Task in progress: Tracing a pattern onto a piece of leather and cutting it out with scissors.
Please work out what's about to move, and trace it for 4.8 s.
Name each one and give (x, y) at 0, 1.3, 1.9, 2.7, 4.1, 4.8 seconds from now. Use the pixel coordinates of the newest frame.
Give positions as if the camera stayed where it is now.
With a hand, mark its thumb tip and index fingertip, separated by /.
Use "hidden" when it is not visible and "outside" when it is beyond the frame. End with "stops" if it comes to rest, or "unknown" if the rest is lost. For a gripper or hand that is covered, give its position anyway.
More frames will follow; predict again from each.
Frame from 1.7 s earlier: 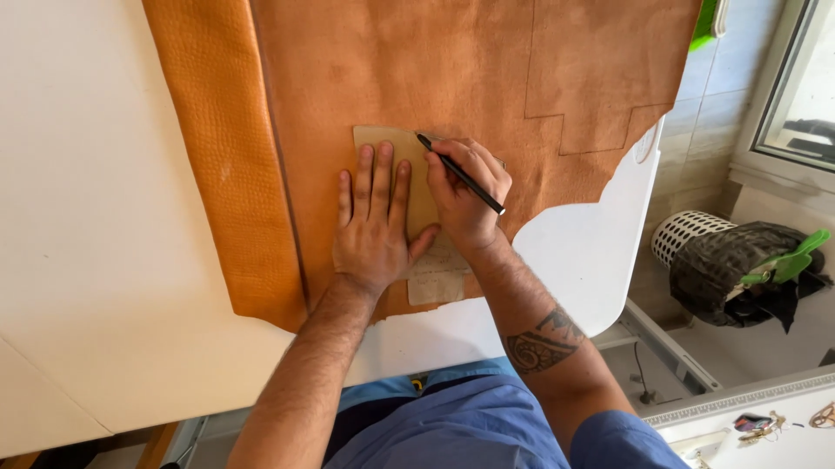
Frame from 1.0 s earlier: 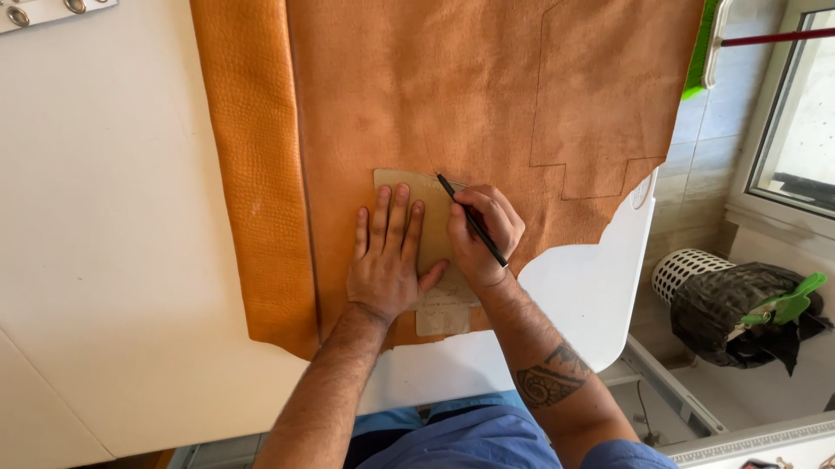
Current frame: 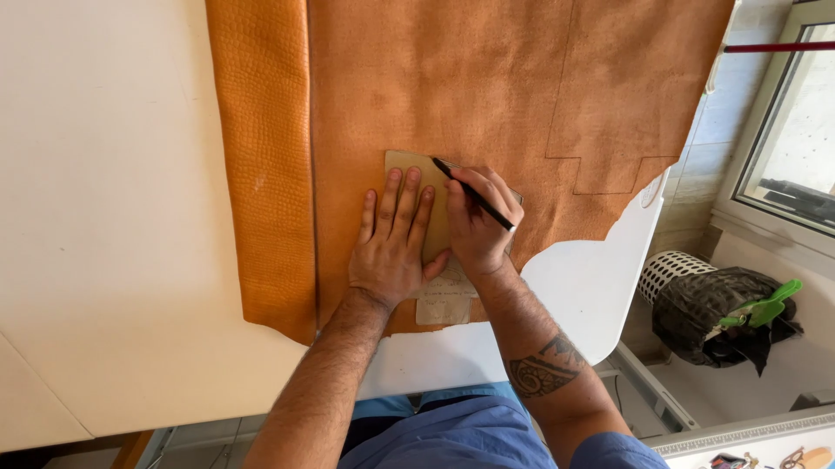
black pen: (472, 194) (433, 182) (427, 185) (415, 183) (388, 322) (469, 305)
brown cardboard pattern template: (444, 234) (449, 236) (448, 236) (443, 235) (439, 216) (447, 218)
left hand: (455, 246)/(432, 186) (449, 250)/(432, 188) (448, 247)/(432, 189) (469, 240)/(438, 189) (480, 241)/(433, 185) (482, 232)/(437, 181)
right hand: (453, 176)/(453, 169) (410, 167)/(408, 160) (404, 170)/(402, 166) (394, 175)/(389, 170) (365, 330)/(367, 316) (444, 297)/(444, 295)

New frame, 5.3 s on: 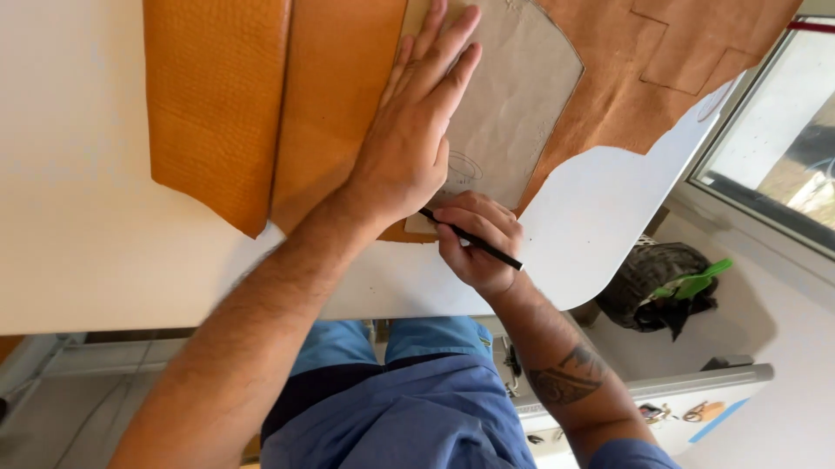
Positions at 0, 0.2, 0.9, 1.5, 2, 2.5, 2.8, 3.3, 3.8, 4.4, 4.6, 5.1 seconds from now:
black pen: (471, 238) (471, 228) (436, 232) (471, 232) (471, 232) (456, 254) (458, 252) (458, 260) (460, 261) (482, 267) (489, 267) (507, 272)
brown cardboard pattern template: (485, 111) (487, 116) (488, 113) (488, 114) (488, 112) (489, 120) (488, 122) (480, 122) (477, 131) (474, 128) (470, 128) (461, 132)
left hand: (433, 106)/(487, 37) (420, 142)/(486, 67) (428, 114)/(476, 74) (430, 121)/(481, 70) (448, 185)/(474, 67) (447, 194)/(476, 70) (442, 205)/(479, 69) (431, 156)/(503, 108) (424, 171)/(501, 110) (438, 214)/(504, 112) (403, 191)/(508, 147) (463, 229)/(463, 211)
right hand: (441, 220)/(438, 219) (446, 212)/(446, 214) (399, 214)/(399, 208) (448, 215)/(445, 217) (443, 210)/(442, 212) (429, 239)/(429, 238) (432, 234)/(433, 234) (432, 243)/(431, 244) (435, 244)/(434, 245) (458, 251)/(457, 250) (467, 254)/(466, 251) (482, 257)/(483, 255)

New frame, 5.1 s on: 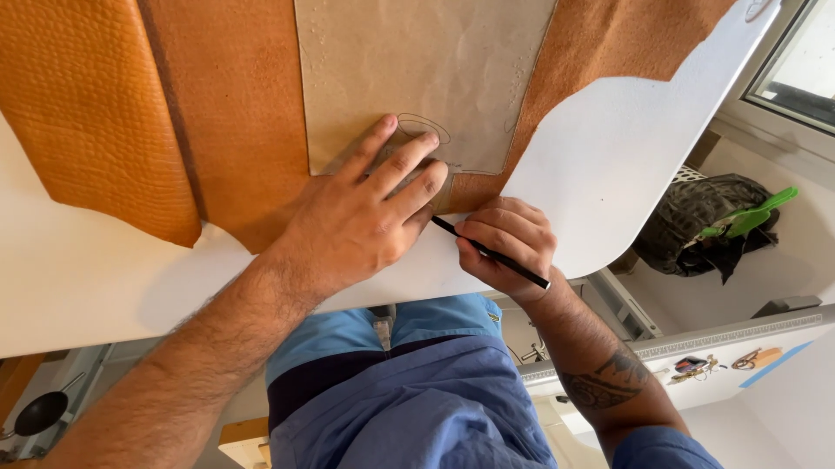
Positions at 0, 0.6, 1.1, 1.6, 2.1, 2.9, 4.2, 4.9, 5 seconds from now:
black pen: (491, 253) (507, 252) (512, 264) (473, 278) (468, 271) (497, 242) (560, 221) (527, 243) (521, 241)
brown cardboard pattern template: (415, 81) (410, 85) (410, 88) (408, 79) (409, 75) (402, 72) (398, 60) (401, 54) (403, 53)
left hand: (433, 204)/(431, 182) (446, 205)/(439, 200) (450, 209)/(435, 199) (443, 210)/(435, 203) (441, 210)/(438, 204) (426, 221)/(424, 210) (431, 221)/(425, 227) (447, 208)/(433, 220) (446, 205)/(433, 218)
right hand: (458, 238)/(462, 234) (476, 233)/(479, 233) (482, 242)/(485, 240) (464, 262)/(463, 253) (458, 257)/(460, 246) (471, 205)/(476, 205) (534, 189)/(531, 193) (503, 205)/(521, 214) (503, 206)/(516, 216)

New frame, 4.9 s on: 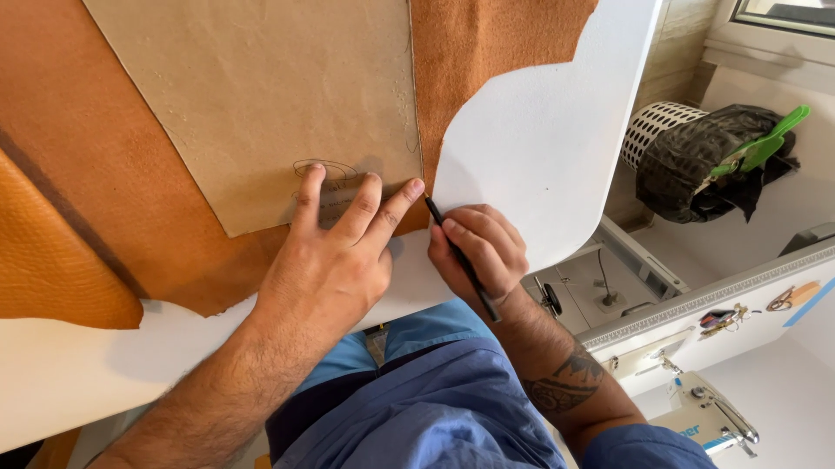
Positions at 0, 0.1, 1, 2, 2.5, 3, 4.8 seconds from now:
black pen: (462, 258) (457, 257) (539, 192) (535, 129) (599, 212) (612, 249) (480, 200)
brown cardboard pattern template: (280, 104) (280, 104) (274, 83) (281, 103) outside stops
left hand: (379, 237)/(370, 251) (378, 234)/(370, 249) (383, 227)/(392, 224) (349, 197)/(373, 39) (127, 366)/outside (131, 328)/(24, 305) (495, 166)/(478, 181)
right hand: (431, 224)/(450, 230) (432, 225)/(447, 233) (527, 182)/(529, 145) (481, 123)/(540, 66) (563, 217)/(591, 171) (597, 239)/(614, 197) unknown

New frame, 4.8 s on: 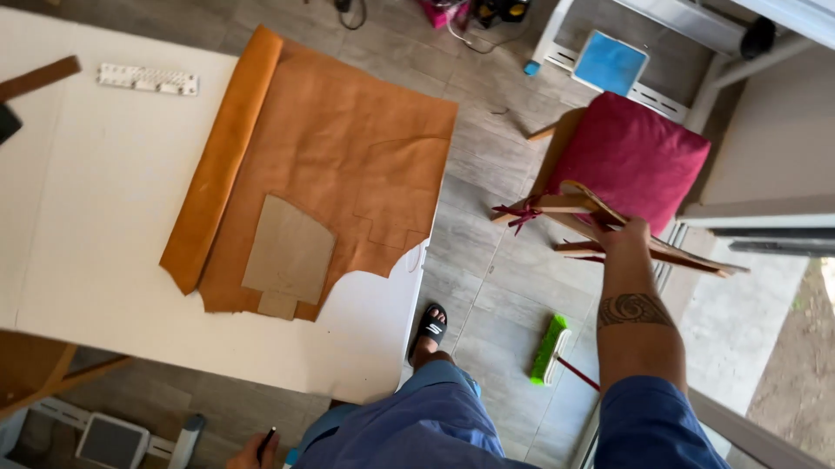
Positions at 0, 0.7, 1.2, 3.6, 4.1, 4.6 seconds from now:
black pen: (265, 444) (273, 426) (290, 405) hidden hidden hidden
wooden chair with red cushion: (620, 182) (538, 226) (498, 269) (487, 251) stops
left hand: (277, 435)/(273, 438) (280, 424)/(279, 429) (295, 413)/(293, 402) unknown
right hand: (626, 215)/(615, 207) (587, 286)/(590, 286) (589, 317)/(587, 301) outside (790, 226)/(778, 223) (831, 39)/(820, 37)

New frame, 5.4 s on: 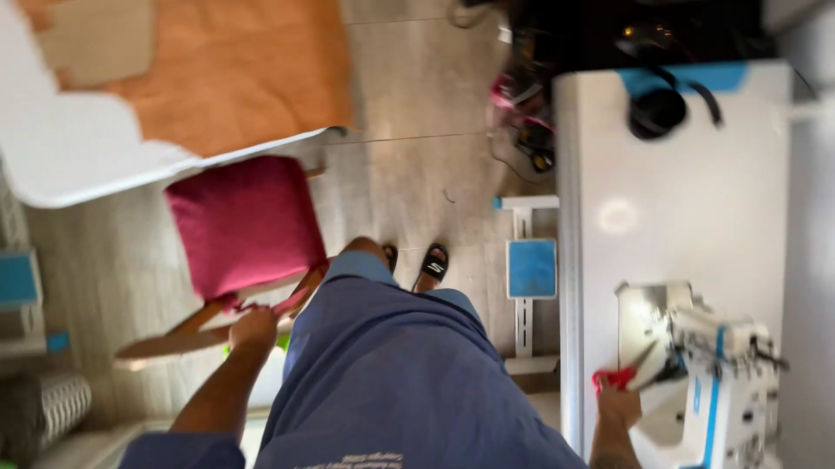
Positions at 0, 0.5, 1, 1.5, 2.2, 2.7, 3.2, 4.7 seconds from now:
tan leather sheet: (209, 72) (209, 72) (209, 72) (209, 72) (209, 72) (209, 72) (201, 55) (205, 129)
wooden chair with red cushion: (241, 254) (229, 257) (222, 290) (255, 191) stops
red-handled scissors: (622, 373) (532, 282) (431, 129) (357, 125) (369, 164) (319, 190) (241, 202) (219, 182)
left hand: (267, 316)/(267, 317) (255, 342)/(261, 343) (241, 378)/(240, 368) (164, 186)/(152, 164) (126, 114)/(103, 96) (160, 166)/(136, 124) (209, 160)/(210, 141) (226, 162)/(225, 183)
right hand: (599, 368)/(615, 388) (515, 299)/(530, 296) (422, 157)/(429, 143) (353, 157)/(361, 146) (355, 180)/(363, 183) (310, 199)/(321, 197) (245, 220)/(257, 203) (230, 211)/(235, 206)

